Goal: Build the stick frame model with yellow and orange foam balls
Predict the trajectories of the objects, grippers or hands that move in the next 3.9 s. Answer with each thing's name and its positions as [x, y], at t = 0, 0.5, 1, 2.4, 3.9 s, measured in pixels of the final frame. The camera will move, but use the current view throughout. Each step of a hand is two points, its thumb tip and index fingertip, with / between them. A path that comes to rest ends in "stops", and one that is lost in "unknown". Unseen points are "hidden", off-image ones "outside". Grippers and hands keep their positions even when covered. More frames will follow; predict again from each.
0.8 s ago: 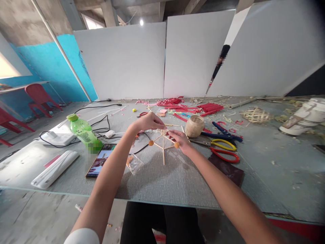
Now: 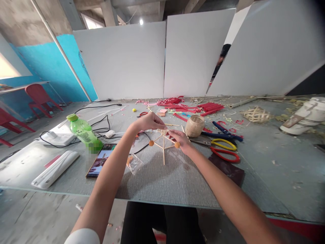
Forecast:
left hand: [166, 129]/[164, 130] [165, 129]/[164, 130] [165, 129]/[164, 130] [165, 129]/[162, 130] [164, 128]/[154, 129]

